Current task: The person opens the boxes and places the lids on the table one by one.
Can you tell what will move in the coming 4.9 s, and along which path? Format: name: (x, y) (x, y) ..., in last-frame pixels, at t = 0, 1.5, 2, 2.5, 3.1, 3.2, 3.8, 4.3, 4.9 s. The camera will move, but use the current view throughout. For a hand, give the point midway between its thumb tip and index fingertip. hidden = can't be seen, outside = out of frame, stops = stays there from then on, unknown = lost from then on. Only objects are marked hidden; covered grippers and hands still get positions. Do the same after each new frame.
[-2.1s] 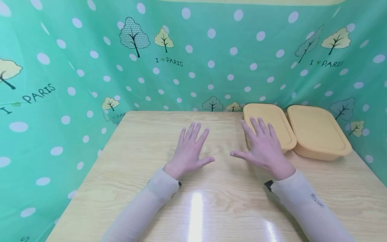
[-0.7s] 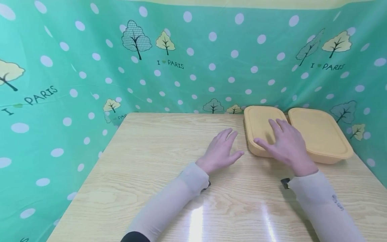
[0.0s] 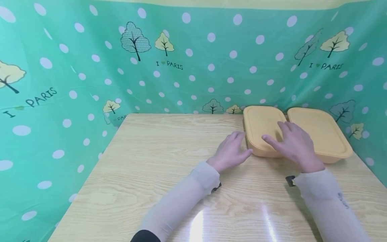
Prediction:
right hand: (272, 130) (279, 136) (278, 137) (277, 137) (275, 136) (275, 137) (283, 134) stops

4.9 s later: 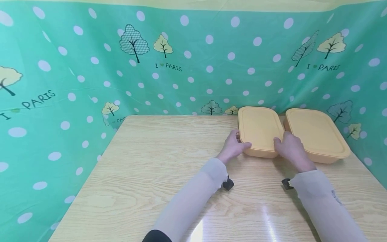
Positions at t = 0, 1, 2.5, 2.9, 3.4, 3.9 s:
smaller orange lidded box: (262, 130) (256, 130) (250, 131) stops
left hand: (244, 137) (239, 136) (232, 137) (230, 137) (229, 137) (227, 135)
right hand: (281, 136) (275, 134) (267, 135) (266, 135) (265, 135) (270, 135)

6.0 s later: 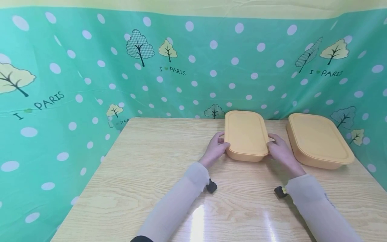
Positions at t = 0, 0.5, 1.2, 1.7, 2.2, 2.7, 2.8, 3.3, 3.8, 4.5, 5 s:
smaller orange lidded box: (246, 134) (243, 134) (242, 135) (239, 134) (237, 134) (235, 134) (235, 134) (233, 134) (231, 134) (229, 134) (227, 134)
left hand: (225, 138) (223, 138) (221, 139) (219, 138) (217, 138) (215, 138) (214, 138) (213, 139) (211, 138) (209, 139) (207, 139)
right hand: (269, 138) (266, 138) (264, 138) (262, 137) (259, 137) (256, 137) (256, 137) (255, 137) (253, 137) (250, 136) (248, 136)

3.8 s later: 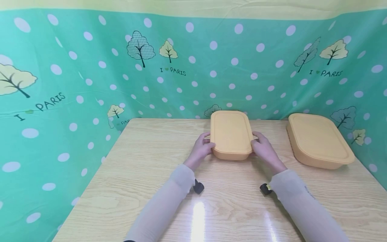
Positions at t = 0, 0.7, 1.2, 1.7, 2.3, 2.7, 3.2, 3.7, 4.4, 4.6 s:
smaller orange lidded box: (231, 134) (229, 134) (227, 134) (225, 134) (223, 134) (222, 134) (220, 134) (217, 134) (214, 134) (213, 134)
left hand: (211, 138) (209, 139) (207, 139) (205, 139) (203, 139) (201, 139) (199, 139) (196, 139) (193, 139) (192, 139)
right hand: (253, 136) (250, 136) (248, 136) (245, 136) (243, 135) (241, 135) (239, 135) (237, 135) (232, 135) (232, 135)

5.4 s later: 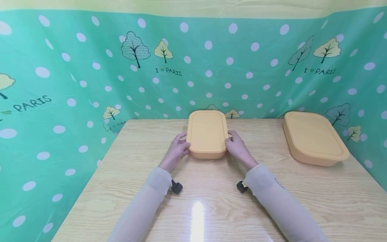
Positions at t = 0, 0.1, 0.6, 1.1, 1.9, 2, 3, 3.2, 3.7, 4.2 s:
smaller orange lidded box: (207, 134) (207, 134) (205, 134) (203, 134) (199, 134) (199, 134) (194, 134) (193, 134) (191, 134) (190, 134)
left hand: (186, 139) (186, 139) (184, 139) (181, 139) (178, 139) (177, 139) (172, 140) (171, 140) (169, 140) (167, 140)
right hand: (226, 135) (225, 135) (223, 135) (220, 135) (217, 135) (216, 135) (211, 135) (211, 135) (208, 135) (207, 135)

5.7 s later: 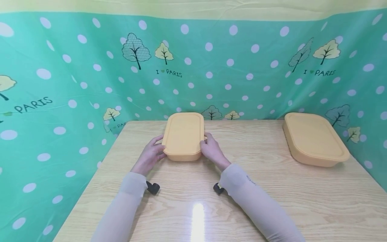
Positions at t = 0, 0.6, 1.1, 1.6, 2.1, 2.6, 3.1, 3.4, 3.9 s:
left hand: (161, 142) (158, 142) (156, 142) (155, 142) stops

